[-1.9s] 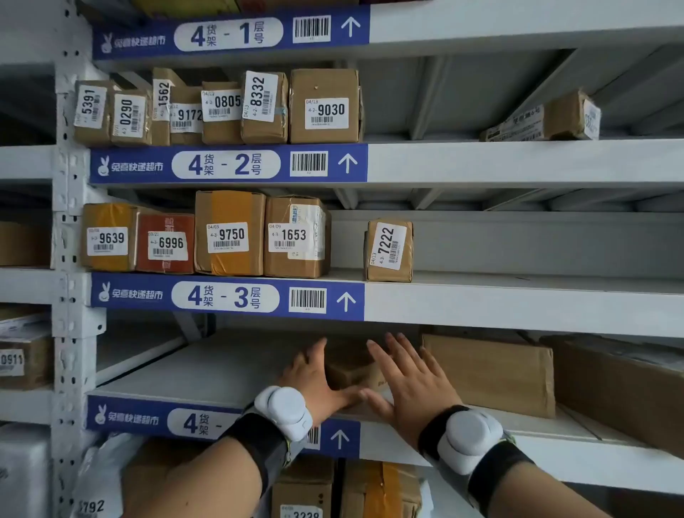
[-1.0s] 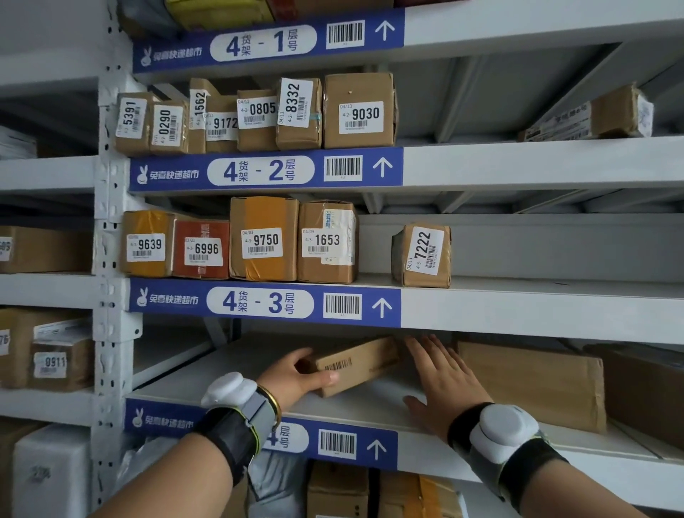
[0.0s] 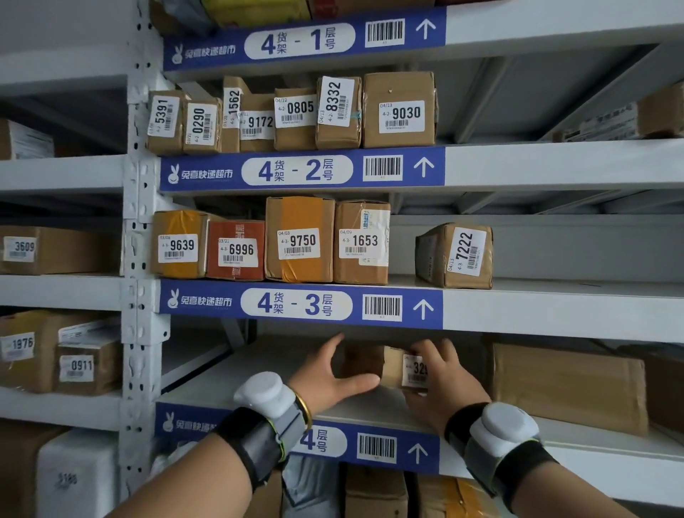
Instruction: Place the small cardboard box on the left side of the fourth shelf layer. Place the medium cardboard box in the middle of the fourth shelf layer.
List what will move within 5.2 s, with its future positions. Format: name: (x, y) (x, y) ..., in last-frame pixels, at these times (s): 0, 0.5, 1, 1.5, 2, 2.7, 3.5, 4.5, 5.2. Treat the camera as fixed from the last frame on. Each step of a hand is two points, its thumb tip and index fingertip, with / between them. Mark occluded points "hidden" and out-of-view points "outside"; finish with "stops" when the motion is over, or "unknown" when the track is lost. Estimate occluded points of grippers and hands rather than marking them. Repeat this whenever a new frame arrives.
small flat cardboard box labeled 3294: (387, 365) (373, 370) (313, 361) (257, 363) (228, 367) (230, 371) (204, 370) stops
medium cardboard box labeled 1753: (569, 386) (569, 386) (569, 386) (569, 386) (569, 386) (569, 386) (569, 386) (569, 386) (537, 382)
left hand: (374, 374)/(342, 330) (359, 383)/(355, 343) (289, 378)/(289, 331) (214, 376)/(212, 355) (176, 373)/(176, 369) (175, 374)/(178, 375) (246, 366)/(252, 342) (486, 382)/(466, 346) (539, 392)/(501, 354)
right hand: (398, 390)/(408, 347) (374, 399)/(395, 345) (312, 380)/(323, 347) (246, 377)/(260, 347) (206, 380)/(221, 349) (210, 379)/(216, 352) (265, 374)/(290, 339) (532, 378)/(548, 337) (600, 395)/(632, 364)

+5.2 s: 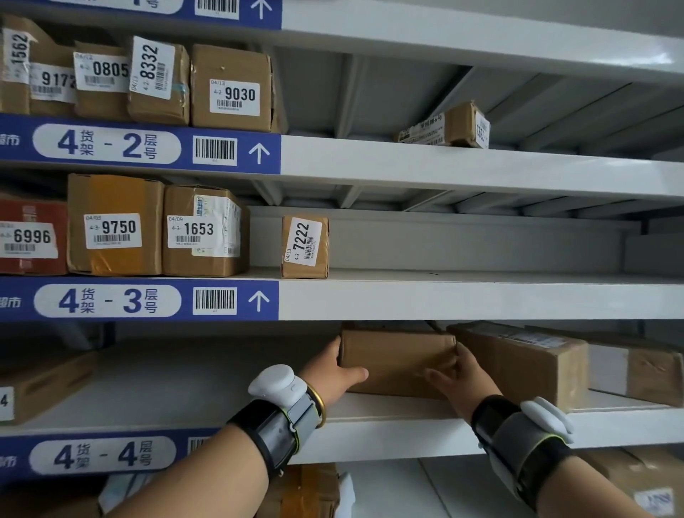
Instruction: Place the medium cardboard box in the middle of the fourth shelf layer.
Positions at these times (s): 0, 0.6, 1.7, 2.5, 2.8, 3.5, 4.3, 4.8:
medium cardboard box labeled 1753: (398, 362) (399, 361) (382, 363) (352, 354) (335, 356) (321, 361) (271, 362) (200, 366)
left hand: (371, 372)/(353, 340) (356, 390)/(341, 335) (362, 390)/(316, 335) (321, 321)/(299, 338) (298, 328)/(287, 347) (293, 377)/(281, 359) (220, 382)/(222, 357) (126, 392)/(126, 361)
right hand: (423, 370)/(452, 339) (424, 369)/(450, 342) (398, 353)/(429, 335) (334, 386)/(377, 337) (319, 389)/(346, 339) (327, 381)/(344, 344) (269, 384)/(285, 317) (178, 391)/(200, 320)

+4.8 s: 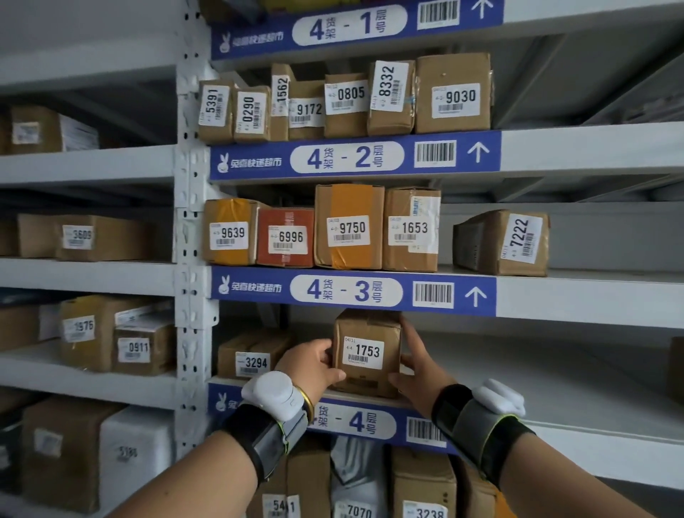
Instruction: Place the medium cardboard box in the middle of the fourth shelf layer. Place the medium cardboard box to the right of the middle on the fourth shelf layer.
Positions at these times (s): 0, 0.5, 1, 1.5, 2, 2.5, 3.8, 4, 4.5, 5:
medium cardboard box labeled 1753: (368, 352) (329, 349) (322, 348) (325, 344) stops
medium cardboard box labeled 1397: (677, 368) (677, 368) (677, 368) (677, 368) (677, 368) (677, 368) outside outside outside outside
left hand: (345, 369)/(336, 342) (301, 366)/(291, 332) (293, 362)/(281, 329) (323, 360)/(314, 362) (423, 375)/(427, 357) (529, 379)/(517, 336) outside outside (624, 362)/(589, 328) (565, 351)/(545, 320)
right hand: (392, 373)/(403, 312) (347, 369)/(357, 310) (337, 366)/(349, 307) (358, 368)/(365, 312) (427, 374)/(439, 313) (536, 378)/(546, 321) outside outside outside outside

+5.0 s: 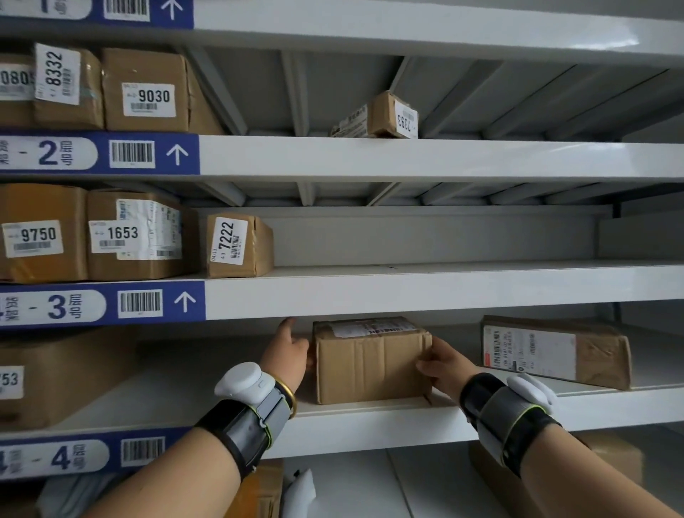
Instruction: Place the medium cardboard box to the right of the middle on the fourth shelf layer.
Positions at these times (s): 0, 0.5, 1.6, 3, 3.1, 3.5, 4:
medium cardboard box labeled 1397: (371, 360) (369, 357) (319, 361) (309, 357) (314, 359) (300, 359) (229, 365)
left hand: (301, 342)/(297, 315) (323, 345)/(290, 316) (292, 367)/(297, 342) (285, 348)/(286, 326) (294, 357)/(296, 337) (276, 370)/(274, 333) (192, 374)/(193, 339)
right hand: (420, 368)/(415, 347) (423, 351)/(433, 341) (347, 332)/(351, 332) (320, 370)/(341, 358) (320, 377)/(341, 358) (308, 379)/(323, 350) (235, 384)/(254, 352)

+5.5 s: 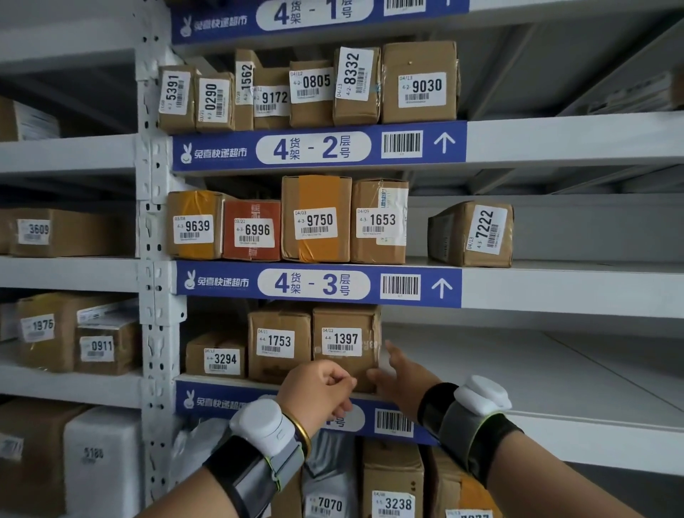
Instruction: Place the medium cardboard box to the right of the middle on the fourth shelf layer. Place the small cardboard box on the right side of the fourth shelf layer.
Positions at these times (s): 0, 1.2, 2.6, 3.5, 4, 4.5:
left hand: (354, 377)/(356, 384) (567, 379)/(543, 340) outside outside outside (646, 364)/(642, 316)
right hand: (365, 367)/(377, 341) (575, 374)/(579, 339) outside outside outside outside

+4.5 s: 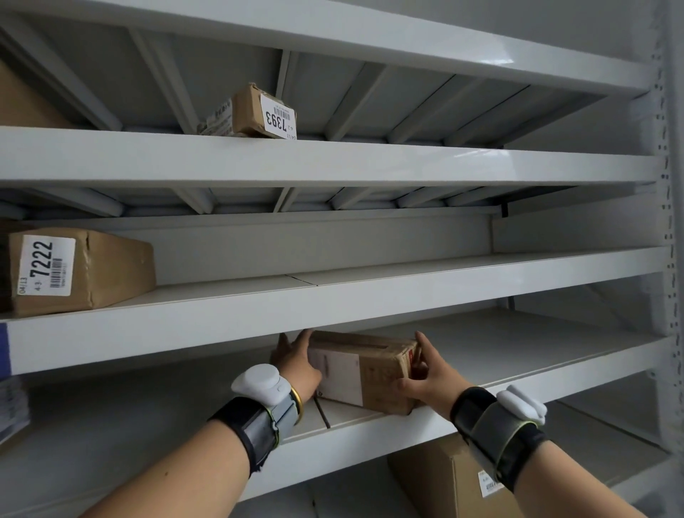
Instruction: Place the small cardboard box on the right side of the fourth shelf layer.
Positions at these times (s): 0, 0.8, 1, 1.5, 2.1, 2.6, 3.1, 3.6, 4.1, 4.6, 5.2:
small long cardboard box labeled 8714: (360, 372) (333, 373) (322, 376) (292, 387) (240, 394) (195, 401) (158, 413) (41, 441) outside outside outside
left hand: (305, 370)/(312, 324) (282, 370)/(301, 346) (281, 370)/(310, 348) (261, 384)/(273, 350) (247, 403)/(243, 359) (209, 415)/(201, 403) (185, 424)/(186, 390) (88, 443)/(98, 399) outside outside outside
right hand: (394, 383)/(416, 329) (346, 379)/(353, 344) (313, 388)/(330, 337) (318, 406)/(330, 342) (286, 404)/(283, 347) (248, 402)/(259, 357) (227, 415)/(223, 360) (151, 428)/(137, 372) (58, 457)/(51, 396) (6, 463)/(6, 402) outside/(7, 399)

